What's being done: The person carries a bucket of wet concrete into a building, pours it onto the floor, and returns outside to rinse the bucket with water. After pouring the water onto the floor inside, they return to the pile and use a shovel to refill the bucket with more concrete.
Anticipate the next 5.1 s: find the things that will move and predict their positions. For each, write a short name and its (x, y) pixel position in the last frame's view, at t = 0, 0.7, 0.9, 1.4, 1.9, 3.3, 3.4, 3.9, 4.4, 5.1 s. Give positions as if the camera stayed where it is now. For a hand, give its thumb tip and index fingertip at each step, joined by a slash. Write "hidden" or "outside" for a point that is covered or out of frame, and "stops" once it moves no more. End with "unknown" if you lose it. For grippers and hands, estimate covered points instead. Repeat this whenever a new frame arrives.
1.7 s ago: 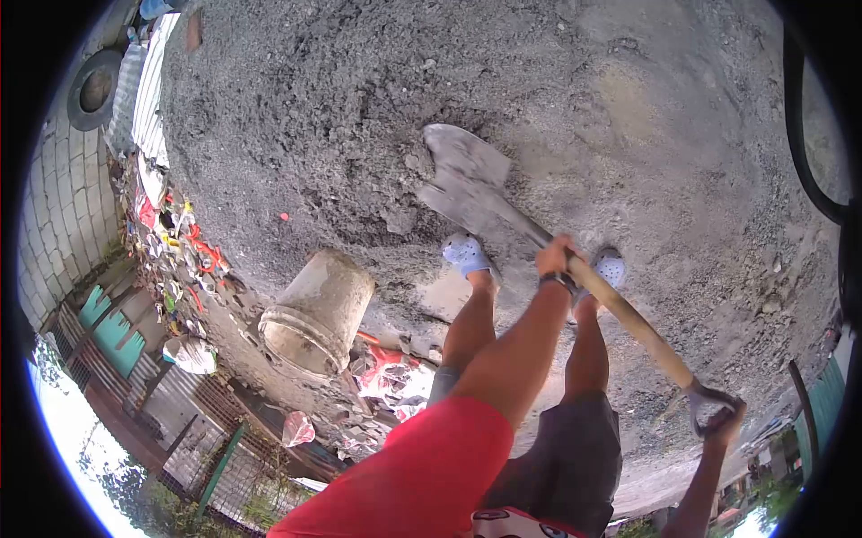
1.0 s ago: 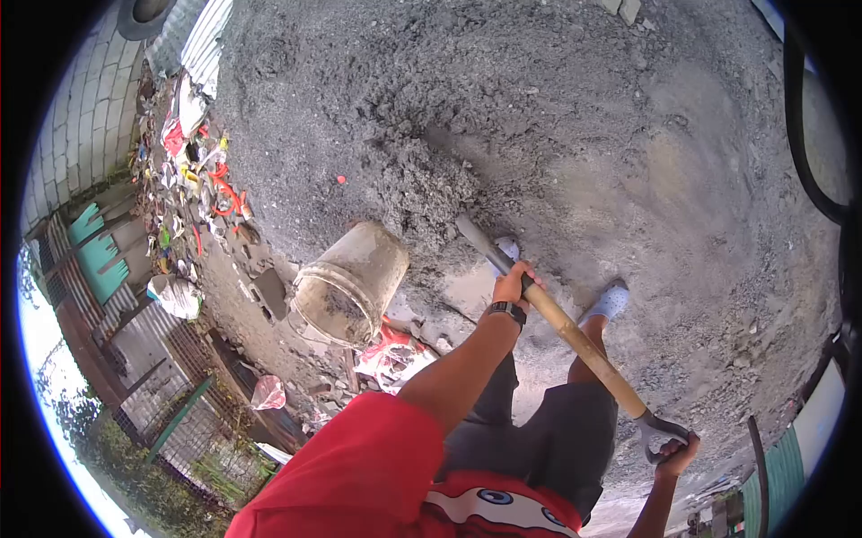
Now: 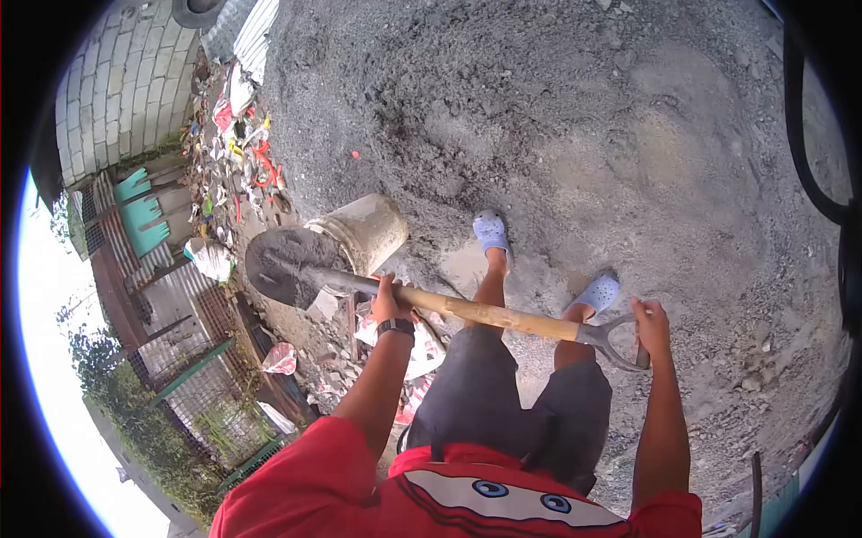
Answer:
shovel with wooden shaft and D-grip: (442, 304) (664, 314) (564, 189) (527, 278) (435, 332) (561, 326) (549, 333) (569, 355) (629, 371) (641, 353)
left hand: (400, 271)/(399, 277) (654, 245)/(653, 252) (541, 134)/(539, 137) (483, 210)/(481, 216) (385, 292)/(386, 297) unknown
right hand: (637, 298)/(639, 312) (730, 467)/(716, 465) (683, 304)/(671, 313) (661, 403)/(645, 412) (593, 303)/(595, 331) outside outside outside outside (637, 511)/(650, 499)

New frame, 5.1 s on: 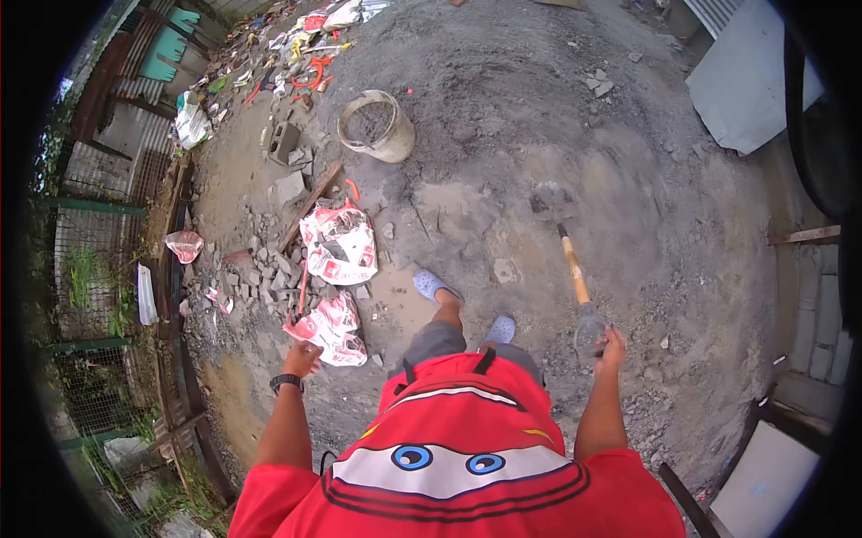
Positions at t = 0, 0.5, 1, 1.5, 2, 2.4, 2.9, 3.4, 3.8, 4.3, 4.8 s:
shovel with wooden shaft and D-grip: (571, 258) (565, 133) (467, 29) (454, 24) stops
dirty white plastic bucket: (376, 128) (376, 128) (376, 128) (376, 128) (376, 128) (376, 128) (376, 129) (370, 109) (414, 123) (537, 209) (618, 273)
left hand: (323, 344)/(318, 349) (289, 272)/(290, 278) (281, 263)/(281, 269) (257, 181)/(258, 188) (261, 200)/(260, 209) (266, 132)/(266, 137) (228, 162)/(227, 167) (250, 103)/(249, 108) (256, 131)/(256, 137) (357, 66)/(359, 69) (616, 21)/(612, 23)
right hand: (610, 325)/(615, 322) (567, 69)/(578, 60) outside outside outside (363, 18)/(367, 20) (318, 104)/(325, 112) (345, 81)/(352, 89) (407, 96)/(409, 106) (536, 164)/(536, 177) (654, 259)/(643, 260)

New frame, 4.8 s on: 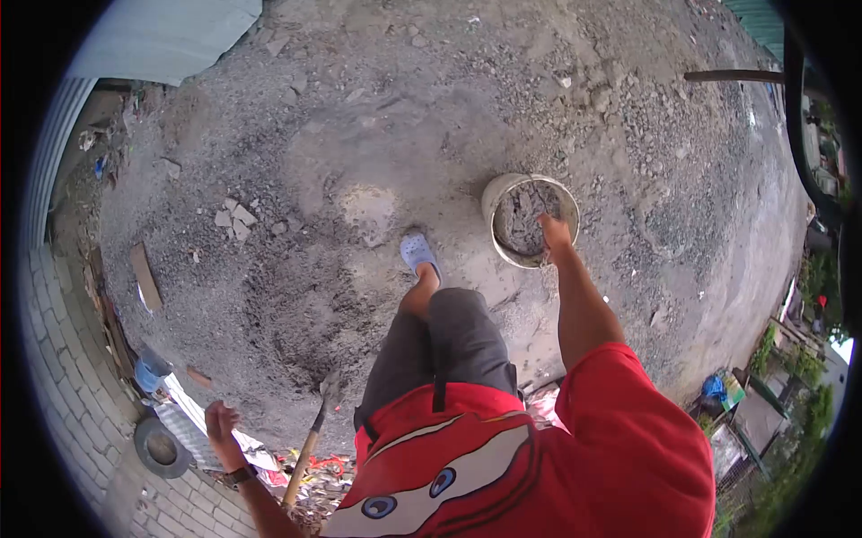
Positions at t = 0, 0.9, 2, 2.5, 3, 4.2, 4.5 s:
dirty white plastic bucket: (529, 219) (493, 65) hidden hidden hidden hidden hidden
left hand: (221, 407)/(223, 400) (125, 97)/(123, 108) unknown
right hand: (542, 216)/(540, 229) (506, 54)/(507, 64) unknown

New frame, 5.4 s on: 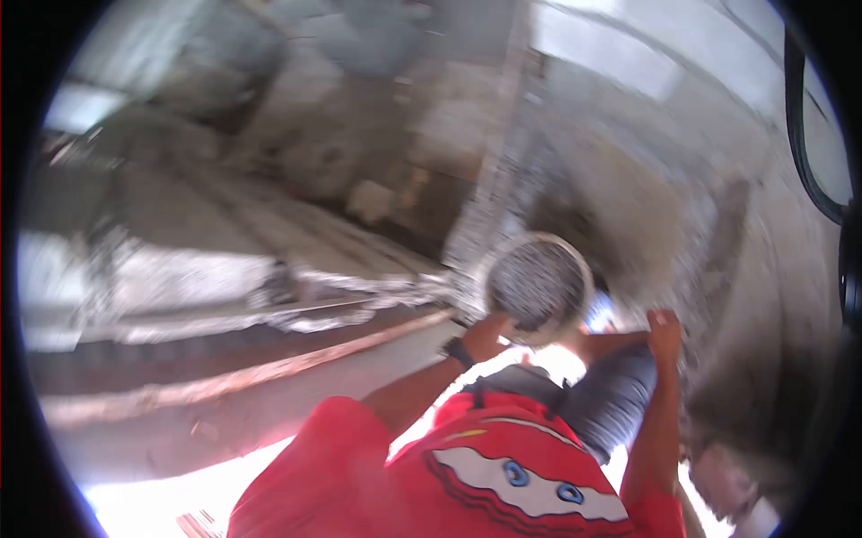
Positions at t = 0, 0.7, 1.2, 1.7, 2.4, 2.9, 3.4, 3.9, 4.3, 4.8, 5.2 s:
dirty white plastic bucket: (536, 286) (531, 301) (556, 258) (537, 250) (544, 201) (639, 117) (644, 127) (645, 131) (645, 122) (633, 107) (625, 94)
right hand: (650, 313)/(657, 309) (556, 260)/(543, 269) (541, 262)/(537, 282) (542, 260)/(548, 277) (591, 203)/(606, 197) (693, 101)/(706, 104) (716, 76)/(729, 83) (736, 114)/(738, 126) (727, 106)/(723, 122) (703, 83)/(698, 108) (662, 83)/(656, 93)

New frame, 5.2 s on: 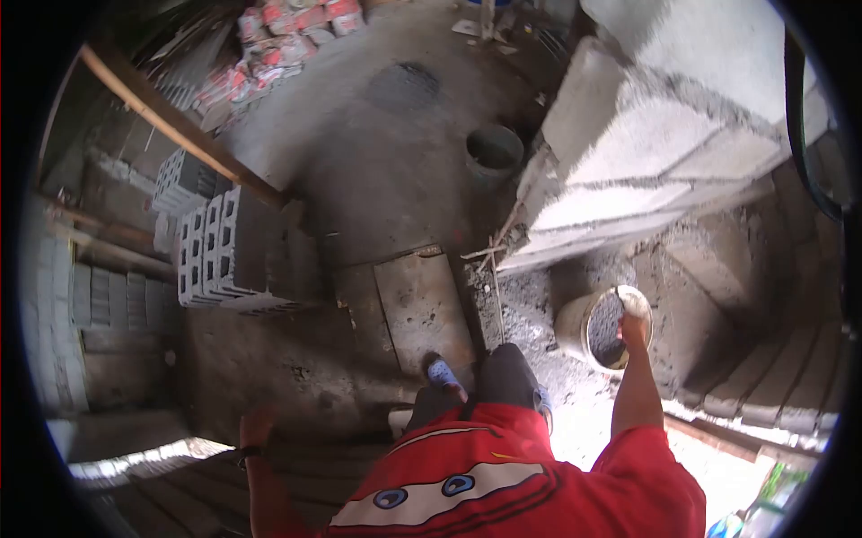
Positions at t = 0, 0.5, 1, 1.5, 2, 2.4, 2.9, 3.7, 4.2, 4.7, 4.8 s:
dirty white plastic bucket: (603, 330) (614, 327) (618, 328) (570, 363) (529, 386) (464, 393) (419, 372) (394, 240) (355, 117) (350, 78) (351, 77)
left hand: (273, 414)/(275, 406) (423, 152)/(408, 89) (662, 76)/outside (624, 81)/(580, 9) (399, 118)/(391, 76) (262, 170)/(262, 148) (298, 126)/(303, 109) (283, 72)/(286, 63) (225, 107)/(224, 100) (263, 143)/(254, 154) (279, 122)/(273, 134)
right hand: (622, 311)/(619, 317) (613, 324)/(614, 317) (611, 338)/(611, 337) (598, 382)/(584, 391) (551, 422)/(545, 420) (500, 436)/(490, 442) (447, 421)/(443, 424) (410, 251)/(411, 247) (366, 118)/(366, 125) (342, 77)/(343, 82) (339, 77)/(342, 84)

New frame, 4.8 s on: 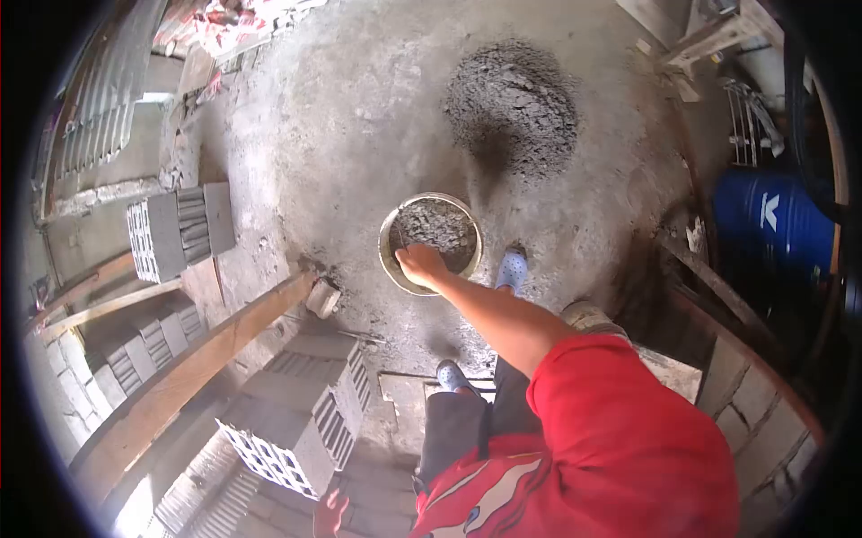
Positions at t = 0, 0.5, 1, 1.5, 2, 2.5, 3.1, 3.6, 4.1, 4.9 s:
dirty white plastic bucket: (431, 243) (405, 238) (390, 228) (415, 196) (459, 103) (450, 124) (441, 115) (425, 111) (432, 100) (439, 90)
left hand: (341, 495)/(330, 483) (343, 404)/(335, 391) (374, 271)/(362, 267) (403, 245)/(403, 250) (430, 136)/(429, 145) (419, 180)/(429, 202) (413, 160)/(424, 178) (400, 154)/(415, 170) (412, 145)/(420, 156) (387, 117)/(401, 116)
right hand: (400, 250)/(409, 260) (406, 257)/(417, 274) (380, 262)/(399, 274) (414, 170)/(438, 188) (433, 79)/(447, 87) (435, 79)/(445, 66) (428, 93)/(441, 74) (416, 88)/(432, 68) (424, 76)/(441, 60) (443, 46)/(462, 41)

